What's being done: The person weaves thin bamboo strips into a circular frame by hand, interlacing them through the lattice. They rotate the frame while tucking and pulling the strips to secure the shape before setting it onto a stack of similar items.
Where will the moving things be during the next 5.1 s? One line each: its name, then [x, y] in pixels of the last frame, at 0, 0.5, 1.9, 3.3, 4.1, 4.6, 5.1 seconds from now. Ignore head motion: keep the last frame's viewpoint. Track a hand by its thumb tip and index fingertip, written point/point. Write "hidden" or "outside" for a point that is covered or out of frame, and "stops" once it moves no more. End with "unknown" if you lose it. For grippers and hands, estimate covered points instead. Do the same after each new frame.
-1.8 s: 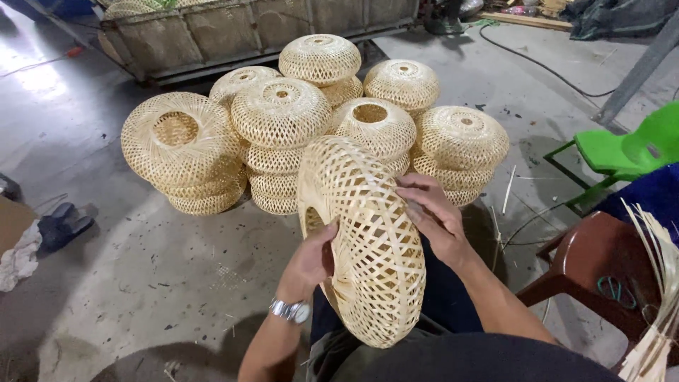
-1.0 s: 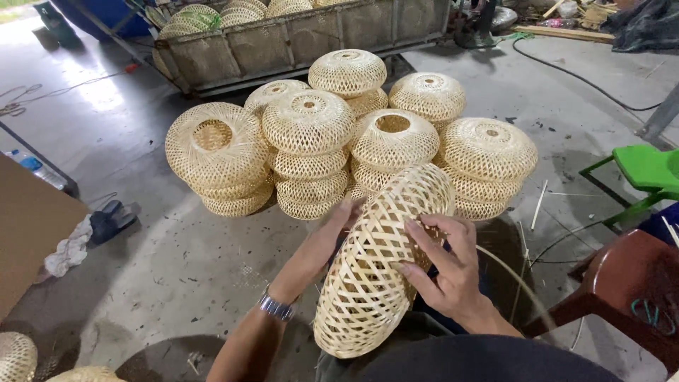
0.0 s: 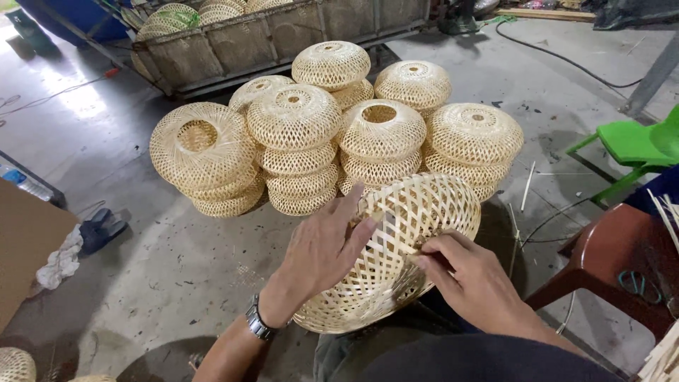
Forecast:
woven bamboo lampshade frame: [386, 255] [389, 255] [384, 259] [364, 227] [358, 239] [352, 243] [350, 244]
left hand: [372, 219]/[352, 182] [363, 223]/[354, 212] [348, 214]/[372, 223] [395, 255]/[394, 233] [388, 262]/[393, 240] [383, 263]/[390, 256] [384, 263]/[393, 237]
right hand: [422, 262]/[424, 251] [419, 264]/[420, 269] [427, 272]/[428, 271] [441, 224]/[441, 176] [424, 221]/[417, 183] [415, 224]/[409, 187] [418, 220]/[408, 188]

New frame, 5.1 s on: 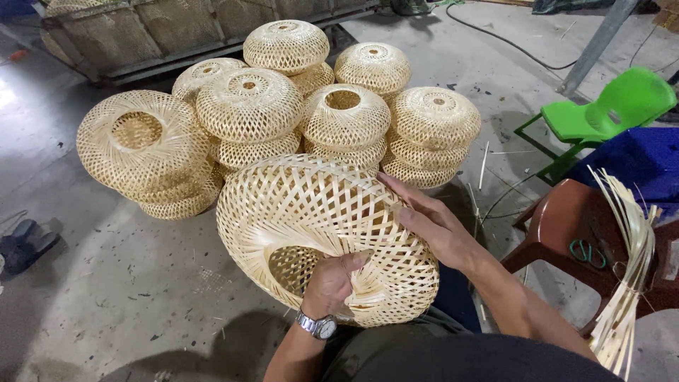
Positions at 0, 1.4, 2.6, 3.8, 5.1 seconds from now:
left hand: [363, 257]/[369, 228] [364, 258]/[362, 225] [369, 265]/[369, 236] [372, 273]/[371, 241] [375, 271]/[373, 241]
right hand: [398, 211]/[383, 177] [395, 254]/[395, 191] [397, 258]/[400, 194] [409, 258]/[420, 197] [410, 255]/[419, 192]

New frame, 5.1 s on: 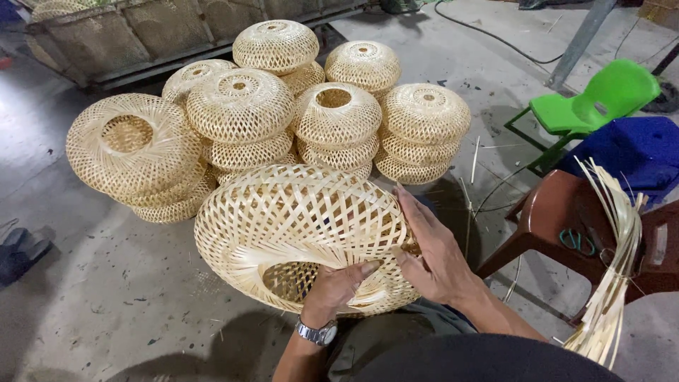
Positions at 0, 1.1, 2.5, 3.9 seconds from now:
left hand: [367, 269]/[364, 238] [355, 260]/[351, 227] [356, 256]/[350, 226] [356, 256]/[356, 224]
right hand: [399, 251]/[406, 188] [403, 244]/[390, 196] [389, 244]/[390, 193] [391, 249]/[384, 198]

